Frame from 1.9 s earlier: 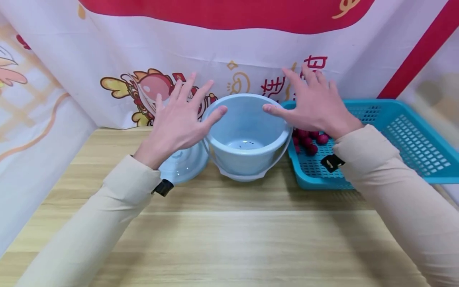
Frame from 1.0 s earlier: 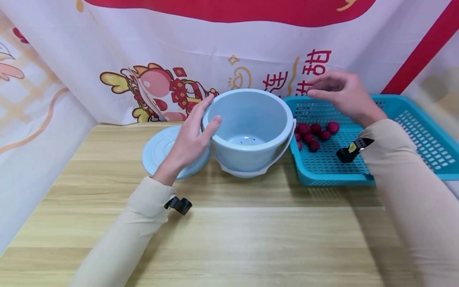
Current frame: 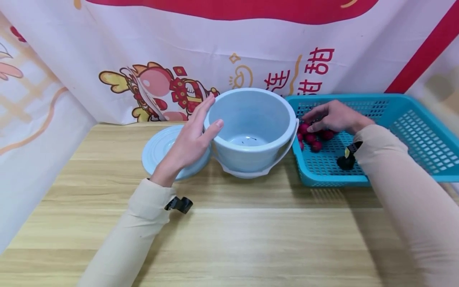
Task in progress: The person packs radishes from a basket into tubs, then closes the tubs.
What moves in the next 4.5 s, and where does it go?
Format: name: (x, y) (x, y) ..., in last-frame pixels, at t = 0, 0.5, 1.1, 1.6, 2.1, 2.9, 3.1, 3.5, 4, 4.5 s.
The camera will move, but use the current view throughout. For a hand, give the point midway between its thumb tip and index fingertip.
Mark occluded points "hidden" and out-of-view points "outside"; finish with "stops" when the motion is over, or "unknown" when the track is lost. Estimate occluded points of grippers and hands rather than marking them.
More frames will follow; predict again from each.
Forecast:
red radish: (304, 128) (304, 126) (306, 115) (307, 99) (294, 83) (254, 101) (253, 105) (253, 108) (253, 109) (251, 138)
right hand: (300, 123) (300, 123) (301, 113) (304, 94) (293, 79) (252, 99) (250, 103) (249, 106) stops

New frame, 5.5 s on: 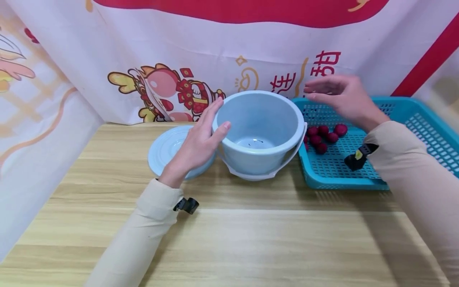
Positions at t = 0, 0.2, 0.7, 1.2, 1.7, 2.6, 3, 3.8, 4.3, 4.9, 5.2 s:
red radish: (341, 130) (341, 130) (341, 130) (341, 130) (340, 133) (331, 104) (313, 89) (270, 92) (258, 102) (257, 108) (257, 110)
right hand: (303, 90) (315, 94) (332, 111) (338, 121) (336, 127) (326, 99) (311, 84) (269, 89) (256, 100) (255, 106) (255, 108)

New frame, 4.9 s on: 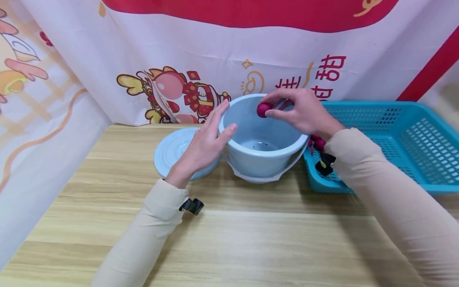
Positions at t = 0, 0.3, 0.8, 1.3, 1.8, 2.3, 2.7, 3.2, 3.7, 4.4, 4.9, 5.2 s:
red radish: (263, 110) (263, 112) (262, 113) (278, 149) stops
red radish: (336, 142) (336, 142) (336, 142) (336, 142) (336, 142) (336, 142) (336, 142) (336, 142) (336, 142) (330, 118) (304, 99) (283, 96)
right hand: (261, 108) (260, 110) (260, 112) (260, 112) (269, 98) (307, 104) (326, 124) (332, 135) (331, 138) (323, 113) (302, 95) (280, 92)

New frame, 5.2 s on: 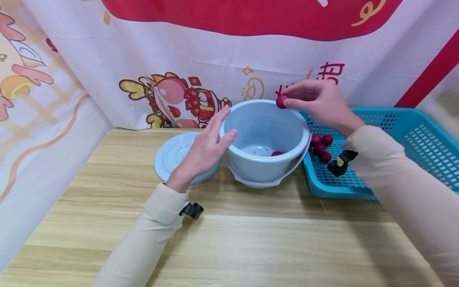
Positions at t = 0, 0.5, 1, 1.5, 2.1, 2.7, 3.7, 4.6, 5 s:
red radish: (282, 101) (264, 113) (263, 122) (263, 124) (268, 149) stops
red radish: (327, 140) (327, 140) (327, 140) (327, 140) (327, 140) (327, 140) (327, 141) (327, 131) (325, 116)
right hand: (280, 98) (261, 111) (259, 122) (259, 123) (262, 117) (311, 110) (324, 138) (322, 129) (320, 111)

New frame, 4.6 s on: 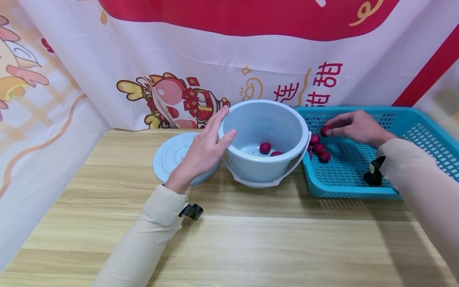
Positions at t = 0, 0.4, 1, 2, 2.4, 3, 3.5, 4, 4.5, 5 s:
red radish: (326, 131) (323, 116) (299, 97) (265, 114) (265, 117) (263, 130) (259, 147) stops
right hand: (321, 129) (318, 111) (295, 94) (261, 112) (261, 116) (260, 119) (268, 106) (305, 106) (315, 127) (314, 143)

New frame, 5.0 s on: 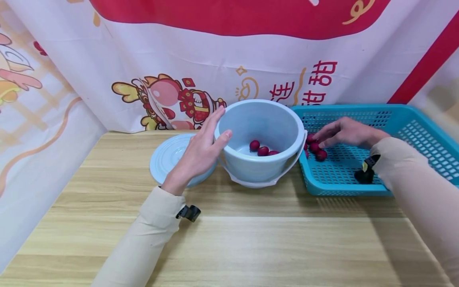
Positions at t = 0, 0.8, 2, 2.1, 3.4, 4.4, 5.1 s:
red radish: (315, 147) (314, 146) (317, 128) (316, 124) (278, 96) (262, 113) (261, 118)
right hand: (311, 141) (309, 142) (311, 122) (311, 119) (276, 93) (259, 111) (258, 116)

